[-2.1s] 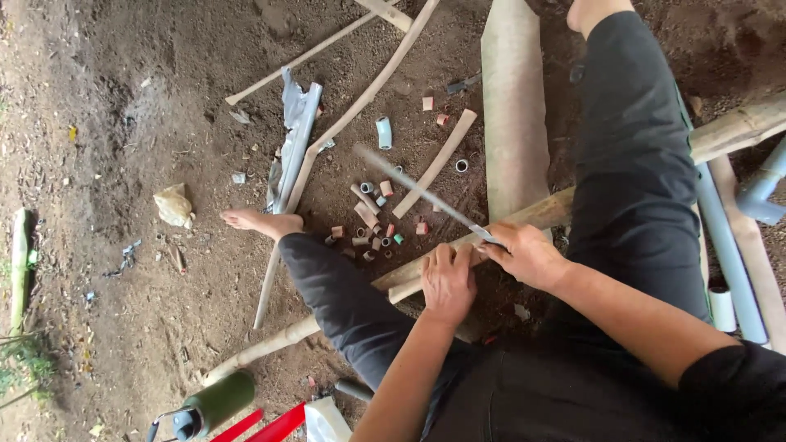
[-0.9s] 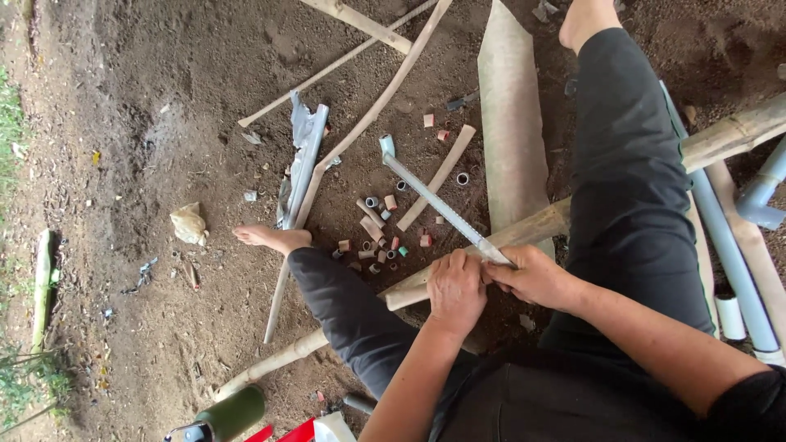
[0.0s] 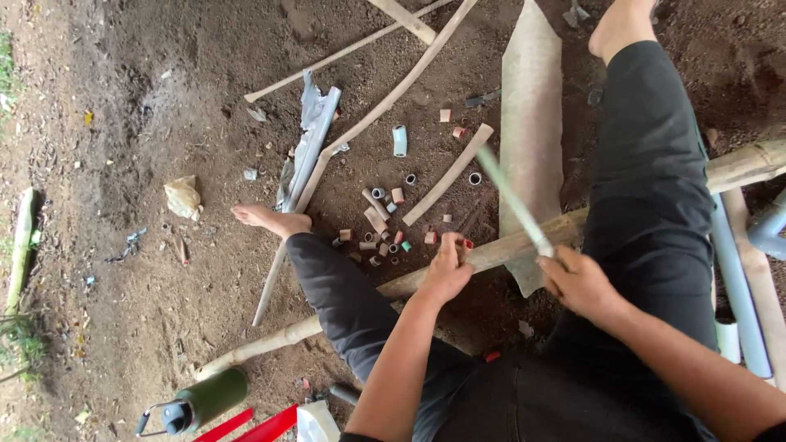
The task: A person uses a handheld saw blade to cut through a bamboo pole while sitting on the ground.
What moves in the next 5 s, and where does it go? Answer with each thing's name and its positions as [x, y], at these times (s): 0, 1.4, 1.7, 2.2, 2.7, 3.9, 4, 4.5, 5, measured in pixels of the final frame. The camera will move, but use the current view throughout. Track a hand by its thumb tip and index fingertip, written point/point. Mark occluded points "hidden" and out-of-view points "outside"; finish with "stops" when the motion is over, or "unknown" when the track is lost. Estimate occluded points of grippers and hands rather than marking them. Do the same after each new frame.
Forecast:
metal saw blade: [513, 203] [474, 262] [486, 282] [482, 281] [471, 268] [474, 275] [484, 279] [484, 280] [464, 262]
short tan pipe piece with reddish end: [450, 260] [423, 286] [425, 290] [422, 293] [425, 294] [419, 299] [421, 290] [421, 297] [421, 297]
left hand: [467, 270]/[463, 247] [462, 268]/[457, 272] stops
right hand: [541, 263]/[544, 271] [530, 305]/[529, 302] [523, 313]/[522, 312] [515, 313]/[516, 312] [490, 290]/[492, 294] [497, 300]/[500, 302] [508, 308]/[510, 308] [517, 309]/[517, 314] [479, 282]/[482, 285]

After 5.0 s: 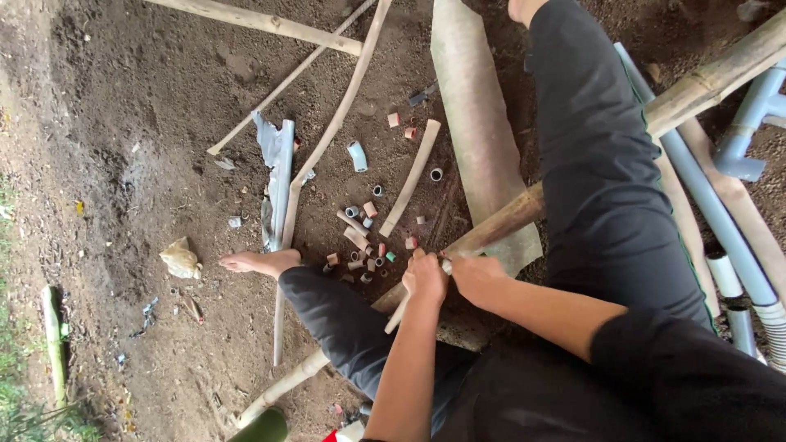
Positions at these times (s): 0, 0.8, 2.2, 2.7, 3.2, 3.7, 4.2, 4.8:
metal saw blade: [442, 257] [456, 267] [453, 259] [485, 257] [467, 238] [473, 246] stops
short tan pipe piece with reddish end: [408, 301] [406, 300] [412, 303] [429, 283] [461, 269] [463, 268] [454, 278] [460, 276]
left hand: [437, 262]/[434, 267] [438, 266]/[435, 267] [442, 266]/[441, 269] [444, 280]/[432, 266] [475, 270]/[455, 269] [474, 269]/[458, 268] [474, 261]/[461, 259] [482, 261]/[465, 255]
right hand: [461, 273]/[464, 275] [483, 289]/[485, 287] [483, 284]/[483, 281] [503, 270]/[514, 278] [520, 266]/[535, 267] [525, 268]/[540, 272] [528, 270]/[538, 274] [505, 260]/[517, 265]

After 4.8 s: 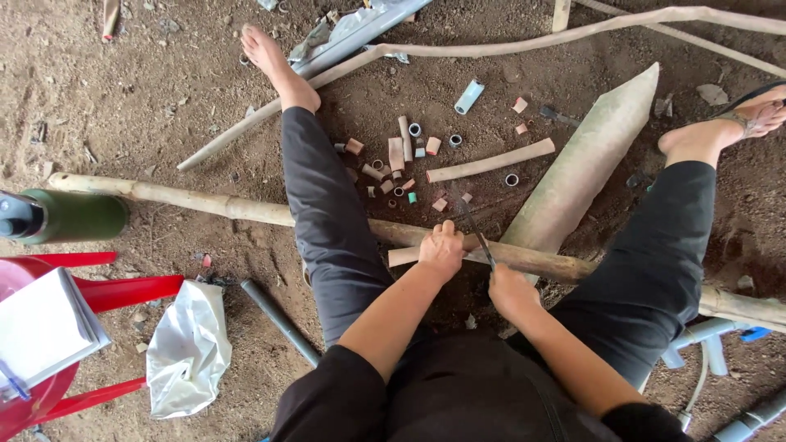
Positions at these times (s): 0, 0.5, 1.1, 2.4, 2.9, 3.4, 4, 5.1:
metal saw blade: [483, 247] [482, 240] [493, 263] [479, 243] [485, 244] [472, 235] [472, 237] [483, 260]
left hand: [464, 254]/[454, 239] [465, 255]/[457, 243] [459, 246]/[454, 240] [458, 253]/[441, 237] [453, 258]/[441, 245] [451, 252]/[437, 238] [470, 259]/[452, 243] [449, 256]/[433, 239]
right hand: [499, 274]/[500, 284] [500, 283]/[505, 285] [516, 312]/[522, 312] [496, 275]/[496, 283] [502, 273]/[499, 282] [485, 259]/[483, 266] [497, 289]/[506, 300] [506, 307]/[508, 315]

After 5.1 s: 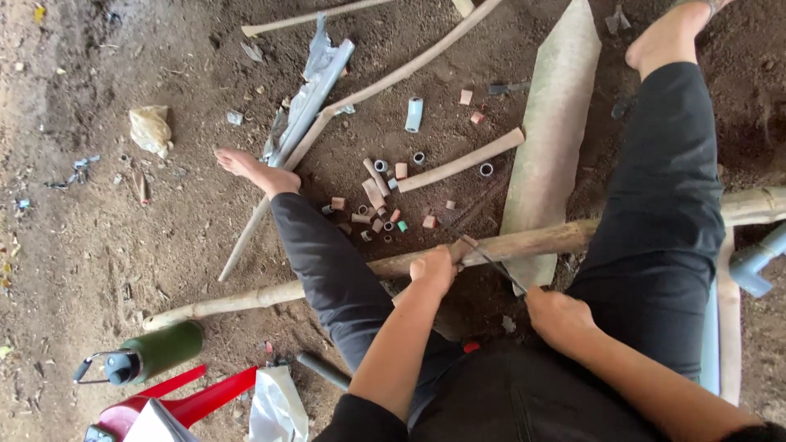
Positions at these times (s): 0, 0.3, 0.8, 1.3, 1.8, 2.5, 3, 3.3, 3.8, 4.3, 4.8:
metal saw blade: [494, 263] [464, 227] [473, 244] [482, 253] [490, 260] [513, 222] [509, 219] [516, 213] [517, 207] [517, 207] [502, 215]
short tan pipe piece with reddish end: [442, 264] [444, 265] [438, 261] [434, 260] [438, 261] [256, 334] [248, 387] [462, 245] [476, 259] hidden hidden
left hand: [462, 269]/[443, 258] [465, 270]/[449, 261] [461, 268]/[441, 255] [461, 268]/[441, 253] [460, 267]/[442, 253] [181, 360]/[152, 373] [219, 156]/[218, 160] [476, 250]/[464, 239] [483, 254]/[485, 246] [197, 158]/[207, 157] [185, 168]/[200, 167]
right hand: [535, 302]/[540, 309] [481, 246]/[485, 254] [513, 284]/[528, 295] [525, 290]/[532, 305] [520, 286]/[525, 300] [541, 285]/[545, 287] [535, 281]/[542, 272] [544, 279]/[552, 271] [541, 285]/[543, 283] [534, 277]/[534, 282] [525, 282]/[529, 289]

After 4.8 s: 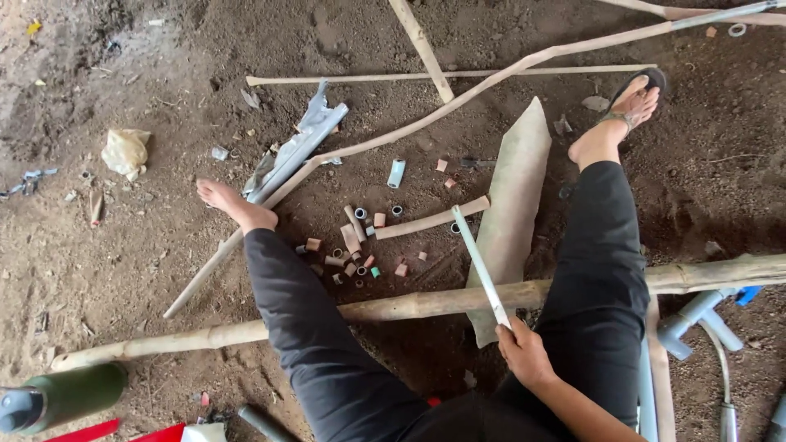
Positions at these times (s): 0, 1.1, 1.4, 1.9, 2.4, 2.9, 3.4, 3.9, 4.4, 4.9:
metal saw blade: [480, 268] [495, 251] [487, 266] [464, 277] [462, 282] [458, 281] [479, 288] [461, 291] [456, 297] [464, 299]
short tan pipe piece with reddish end: hidden [431, 266] [437, 304] [434, 307] [431, 311] [433, 310] [436, 308] [426, 312] stops
left hand: [195, 189]/[203, 192] [443, 282]/[435, 268] [446, 312]/[436, 299] [445, 315]/[432, 311] [449, 318]/[429, 316] [447, 320]/[428, 317] [447, 320]/[430, 312] [427, 325]/[416, 321] stops
right hand: [499, 331]/[502, 339] [514, 310]/[513, 322] [509, 314]/[514, 327] [494, 326]/[501, 329] [492, 332]/[502, 333] [484, 316]/[491, 326] [509, 347]/[521, 354] [487, 335]/[498, 340] [486, 337]/[496, 347] [495, 339]/[502, 351]

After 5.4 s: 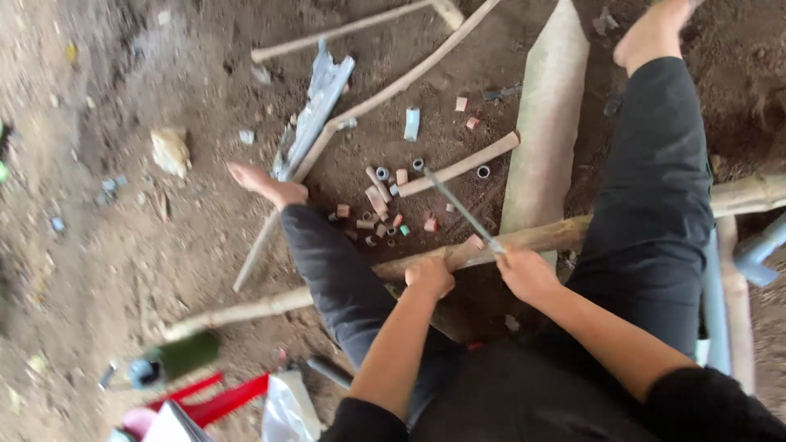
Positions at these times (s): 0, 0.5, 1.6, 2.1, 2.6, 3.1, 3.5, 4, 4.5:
metal saw blade: [463, 210] [487, 234] [500, 228] [500, 243] [476, 229] [482, 235] [519, 237] [495, 247] [495, 252]
short tan pipe piece with reddish end: [447, 262] [454, 270] [468, 263] [469, 271] [465, 268] [464, 269] [467, 271] [462, 281] [462, 283]
left hand: [446, 280]/[439, 277] [461, 274]/[455, 261] [474, 270]/[465, 268] [467, 263]/[470, 267] [462, 274]/[465, 265] [466, 273]/[465, 271] [477, 278]/[466, 269] [469, 288]/[463, 285] [462, 287]/[462, 288]
right hand: [500, 259]/[509, 265] [528, 280]/[541, 282] [539, 274]/[556, 284] [543, 286]/[558, 291] [519, 266]/[529, 263] [517, 266]/[525, 266] [564, 298]/[578, 301] [543, 291]/[552, 292] [541, 296]/[550, 295]

